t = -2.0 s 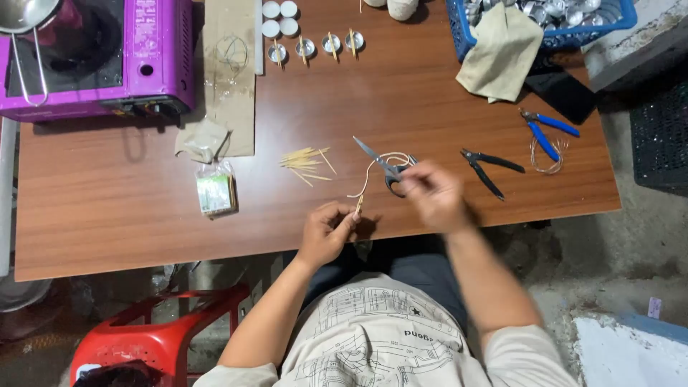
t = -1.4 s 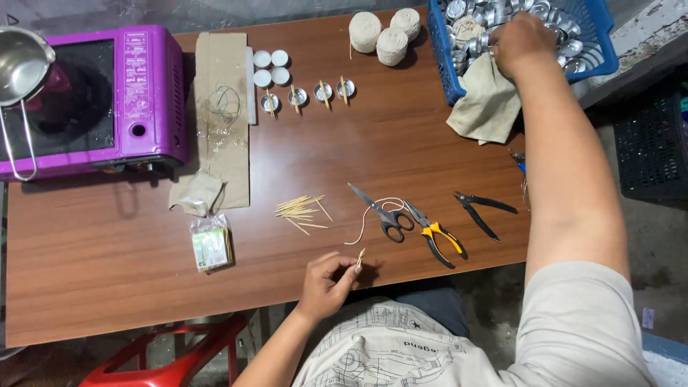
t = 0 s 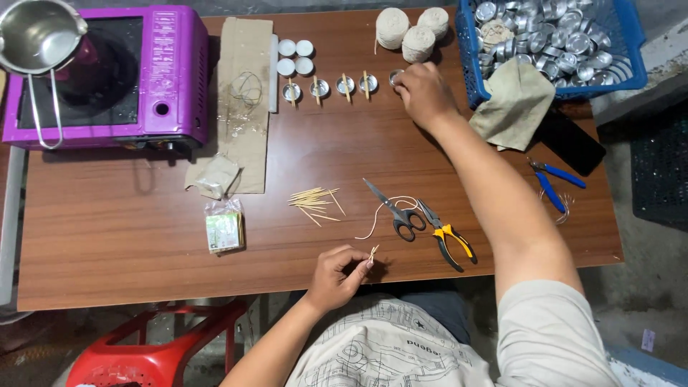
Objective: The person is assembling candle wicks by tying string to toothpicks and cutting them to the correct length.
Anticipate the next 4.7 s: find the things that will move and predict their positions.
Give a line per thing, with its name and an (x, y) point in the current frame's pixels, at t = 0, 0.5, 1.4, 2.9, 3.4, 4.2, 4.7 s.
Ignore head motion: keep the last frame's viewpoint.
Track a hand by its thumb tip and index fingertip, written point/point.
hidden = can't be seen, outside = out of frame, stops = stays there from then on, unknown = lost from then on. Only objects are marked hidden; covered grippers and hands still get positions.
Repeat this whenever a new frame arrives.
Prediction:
toothpick holder with short wick: (373, 254) (374, 256) (371, 255) (390, 80) (389, 81) (387, 87) (387, 87)
left hand: (371, 262)/(371, 261) (372, 264)/(372, 262) (369, 262)/(370, 262) (385, 253)/(383, 249) (385, 255)/(383, 252) (301, 199)/(303, 192) (300, 194)/(297, 195)
right hand: (398, 88)/(396, 83) (384, 94)/(401, 63) (385, 95)/(404, 69) (394, 91)/(389, 101) (392, 90)/(389, 103) (343, 279)/(344, 277) (348, 278)/(348, 274)

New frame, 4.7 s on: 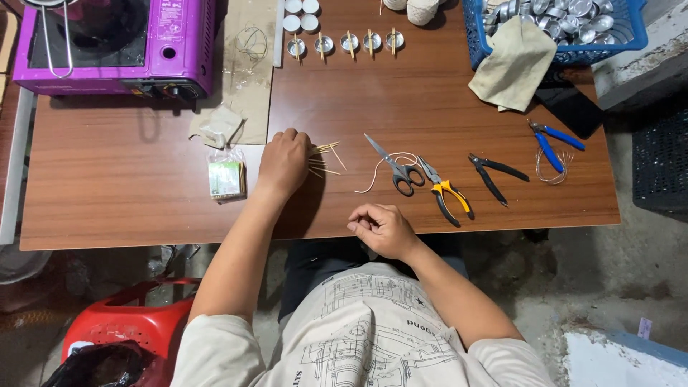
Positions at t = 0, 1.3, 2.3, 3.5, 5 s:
pair of wooden toothpicks: hidden (318, 152) (346, 193) (349, 195) (363, 200)
left hand: (305, 148)/(302, 150) (316, 155)/(317, 150) (352, 193)/(347, 186) (351, 201)/(350, 197) (359, 192)/(354, 201)
right hand: (351, 224)/(351, 220) (359, 218)/(359, 217) (365, 217)/(366, 215) (375, 209)/(375, 207) (405, 181)/(407, 163)

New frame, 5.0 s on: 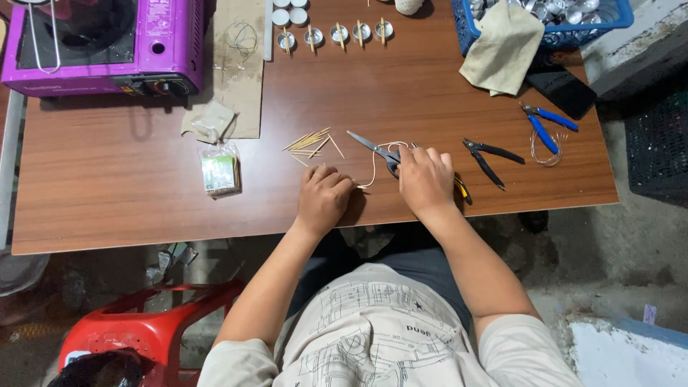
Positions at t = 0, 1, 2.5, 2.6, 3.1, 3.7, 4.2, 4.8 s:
black-handled scissors: (385, 154) (396, 223) (374, 241) (373, 241) (375, 242) (372, 237) stops
length of white string: (374, 156) (380, 163) (376, 181) stops
pair of wooden toothpicks: (359, 187) (365, 219) (342, 223) (342, 222) (341, 214) (343, 215) (342, 215) (326, 209)
left hand: (355, 180)/(349, 188) (362, 211)/(360, 216) (340, 223)/(339, 222) (339, 221)/(338, 222) (336, 216)/(335, 215) (337, 217)/(336, 216) (337, 218)/(336, 216) (328, 209)/(325, 207)
right hand: (401, 168)/(401, 149) (399, 244)/(390, 221) (384, 260)/(373, 250) (382, 261)/(373, 251) (386, 262)/(376, 255) (379, 257)/(373, 249) stops

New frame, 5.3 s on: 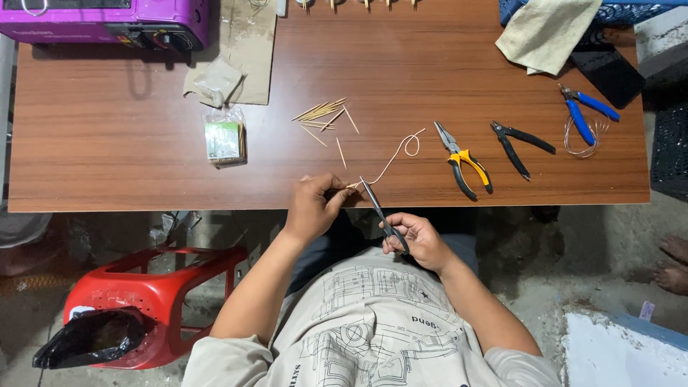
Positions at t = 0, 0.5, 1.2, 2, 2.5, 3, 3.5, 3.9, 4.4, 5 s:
black-handled scissors: (383, 217) (382, 215) (377, 219) (395, 181) (406, 139) stops
length of white string: (392, 158) (394, 158) (393, 157) (394, 157) (394, 157) (365, 183) (369, 178) stops
pair of wooden toothpicks: (353, 186) (354, 185) (353, 189) (345, 172) (357, 165) (355, 165) (367, 168) stops
left hand: (349, 190)/(346, 189) (353, 191)/(351, 188) (353, 195)/(350, 191) (353, 178)/(345, 175) (360, 166)/(353, 162) (363, 171)/(356, 167) (370, 174)/(364, 166) (373, 181)/(367, 168) stops
right hand: (386, 239)/(380, 227) (385, 237)/(380, 223) (381, 238)/(375, 227) (399, 208)/(402, 188) (413, 159)/(415, 150) (364, 159)/(360, 163) (378, 154)/(375, 159) (380, 150)/(375, 155) (378, 156)/(372, 162) (370, 165)/(372, 167)

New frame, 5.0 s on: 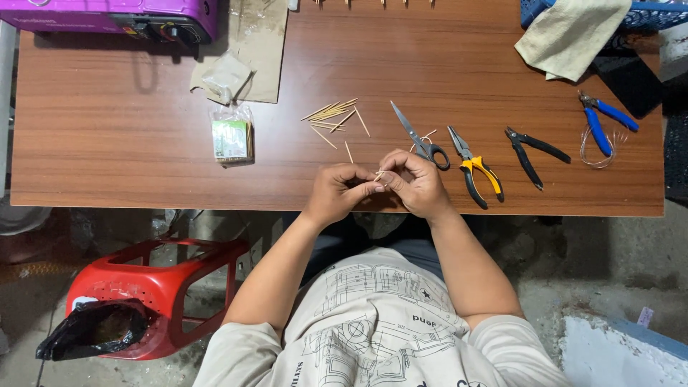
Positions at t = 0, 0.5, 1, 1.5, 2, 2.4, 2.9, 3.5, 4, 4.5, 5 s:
left hand: (383, 188)/(378, 177) (376, 182)/(375, 176) (372, 178)/(373, 178) (371, 177)/(374, 178) (373, 175)/(377, 184) (372, 179)/(380, 186) (373, 173)/(374, 189) (374, 176)/(376, 185) stops
right hand: (381, 172)/(383, 173) (385, 168)/(386, 172) (382, 169)/(382, 171) (380, 170)/(380, 171) (380, 169)/(379, 173) (383, 166)/(381, 171) (382, 168)/(379, 169) (381, 169)/(381, 159) (376, 171)/(380, 166) stops

